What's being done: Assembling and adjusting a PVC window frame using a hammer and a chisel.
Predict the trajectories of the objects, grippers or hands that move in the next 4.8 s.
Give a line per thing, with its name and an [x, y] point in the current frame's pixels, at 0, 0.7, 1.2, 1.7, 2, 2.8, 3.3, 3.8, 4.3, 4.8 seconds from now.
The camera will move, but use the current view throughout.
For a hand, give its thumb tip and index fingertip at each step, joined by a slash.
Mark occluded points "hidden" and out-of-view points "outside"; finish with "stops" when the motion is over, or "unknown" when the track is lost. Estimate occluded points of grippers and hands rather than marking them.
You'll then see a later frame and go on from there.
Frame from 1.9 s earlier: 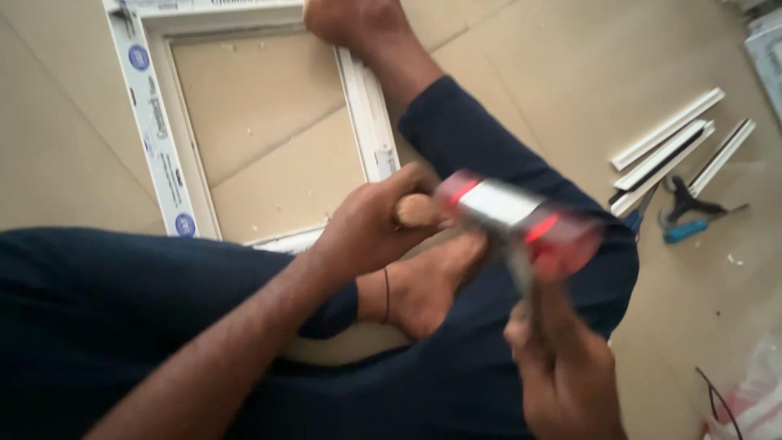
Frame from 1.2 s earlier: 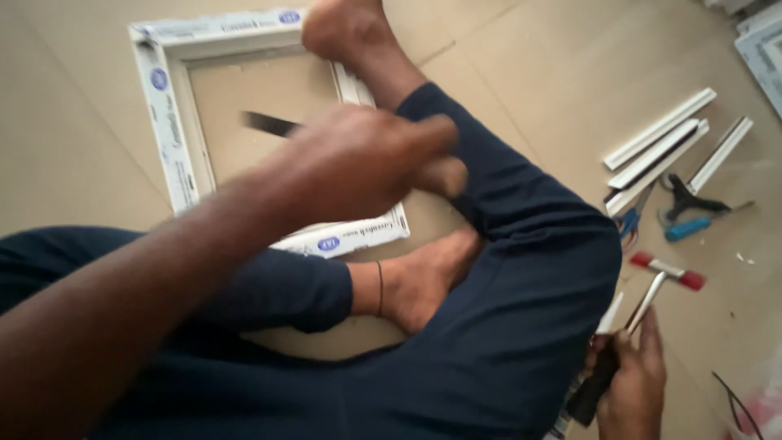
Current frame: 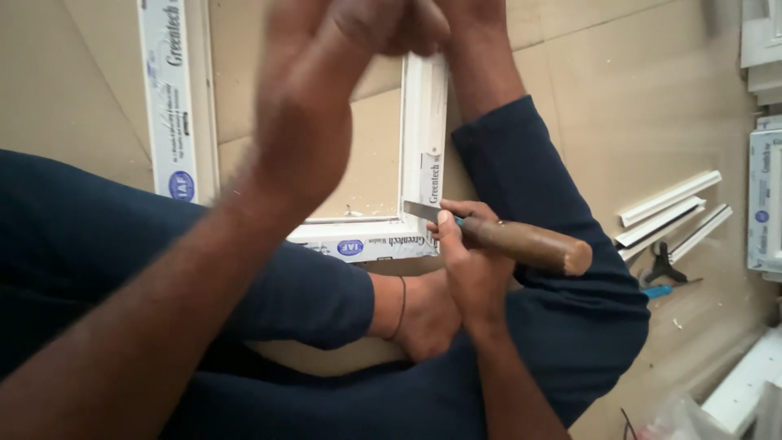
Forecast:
wooden-handled chisel: [495, 233] [497, 216] [491, 213] [478, 239] [488, 226] [475, 254] [484, 179] [497, 198] [447, 195] [554, 185]
left hand: [378, 12]/[427, 31] outside/[386, 29] outside/[382, 40] outside/[385, 34] outside/[389, 43] [361, 4]/[393, 26] [550, 231]/[510, 195] [565, 247]/[509, 219] [518, 227]/[473, 214] [578, 234]/[579, 129]
right hand: [442, 215]/[441, 205] [443, 191]/[444, 182] [436, 196]/[435, 189] [429, 213]/[424, 210] [433, 210]/[429, 209] [422, 221]/[429, 217] [433, 213]/[441, 197] [501, 194]/[476, 186] [418, 201]/[438, 170] [539, 164]/[550, 146]

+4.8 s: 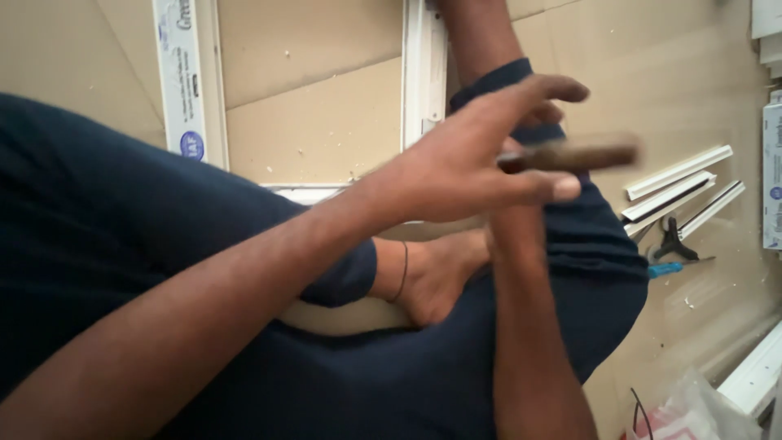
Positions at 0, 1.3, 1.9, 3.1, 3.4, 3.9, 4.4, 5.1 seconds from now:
wooden-handled chisel: [550, 158] [485, 167] [479, 150] [466, 213] [566, 221] [500, 196] [505, 190] [495, 202]
left hand: [570, 187]/[572, 92] [533, 208]/[504, 183] [546, 167]/[514, 123] [527, 231]/[515, 198] [590, 276]/[599, 215] [407, 121]/[406, 102] [447, 130]/[444, 116] [440, 117]/[441, 107]
right hand: [535, 136]/[546, 122] [477, 183]/[458, 172] [441, 150]/[447, 116] [448, 194]/[436, 180] [551, 233]/[504, 184] [442, 192]/[457, 187] [457, 174]/[466, 189] [453, 179]/[462, 195]

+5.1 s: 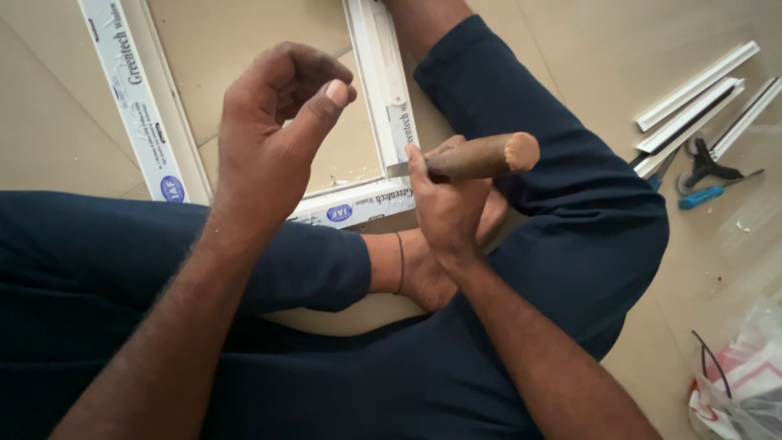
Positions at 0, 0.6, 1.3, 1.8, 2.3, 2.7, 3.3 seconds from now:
wooden-handled chisel: [459, 161] [458, 165] [442, 164] [448, 169] [461, 170] [497, 166] [470, 177]
left hand: [339, 90]/[341, 79] [328, 88]/[332, 80] [315, 102]/[318, 97] [314, 96]/[318, 90] [323, 88]/[325, 79] [199, 44]/[201, 31] [267, 70]/[268, 56]
right hand: [409, 150]/[423, 164] [407, 155]/[423, 168] [395, 158]/[409, 170] [400, 160]/[412, 172] [404, 151]/[414, 163] [426, 81]/[432, 93] [417, 164]/[429, 175]

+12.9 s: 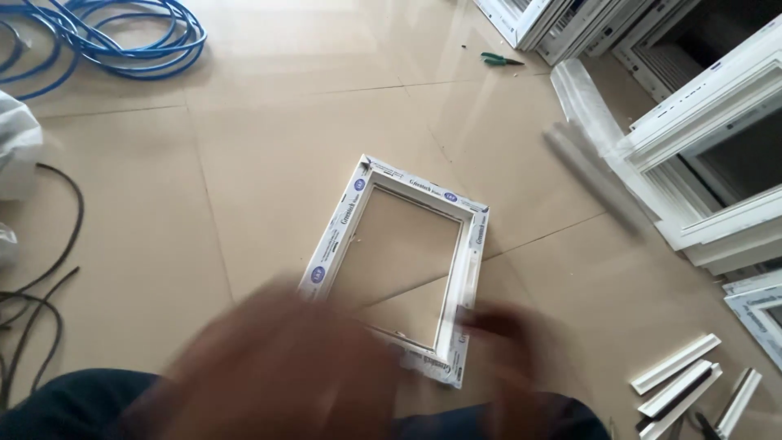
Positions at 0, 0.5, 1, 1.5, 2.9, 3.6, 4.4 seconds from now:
small white PVC window frame: [396, 268] [402, 201] [398, 192] [415, 212] [399, 215] [348, 235] [365, 213]
left hand: [403, 306]/[415, 289] [263, 205]/[278, 195] [288, 200]/[304, 195] [300, 201]/[315, 200] [306, 213]/[312, 207] [356, 224]/[354, 208] [342, 212]/[340, 201]
right hand: [449, 378]/[449, 362] [370, 331]/[385, 304] [449, 281]/[461, 268] [474, 278]/[481, 272] [420, 311]/[415, 301] [386, 365]/[386, 336] [383, 360]/[382, 327]

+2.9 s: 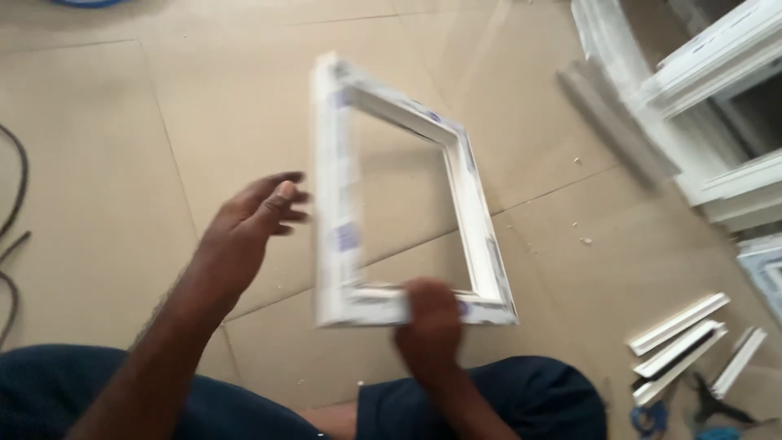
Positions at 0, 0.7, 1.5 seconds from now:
small white PVC window frame: [406, 210] [337, 216] [360, 189]
left hand: [286, 184]/[296, 175] [348, 203]/[345, 182] [331, 187]/[329, 172]
right hand: [415, 298]/[411, 288] [374, 350]/[375, 319] [371, 344]/[372, 308]

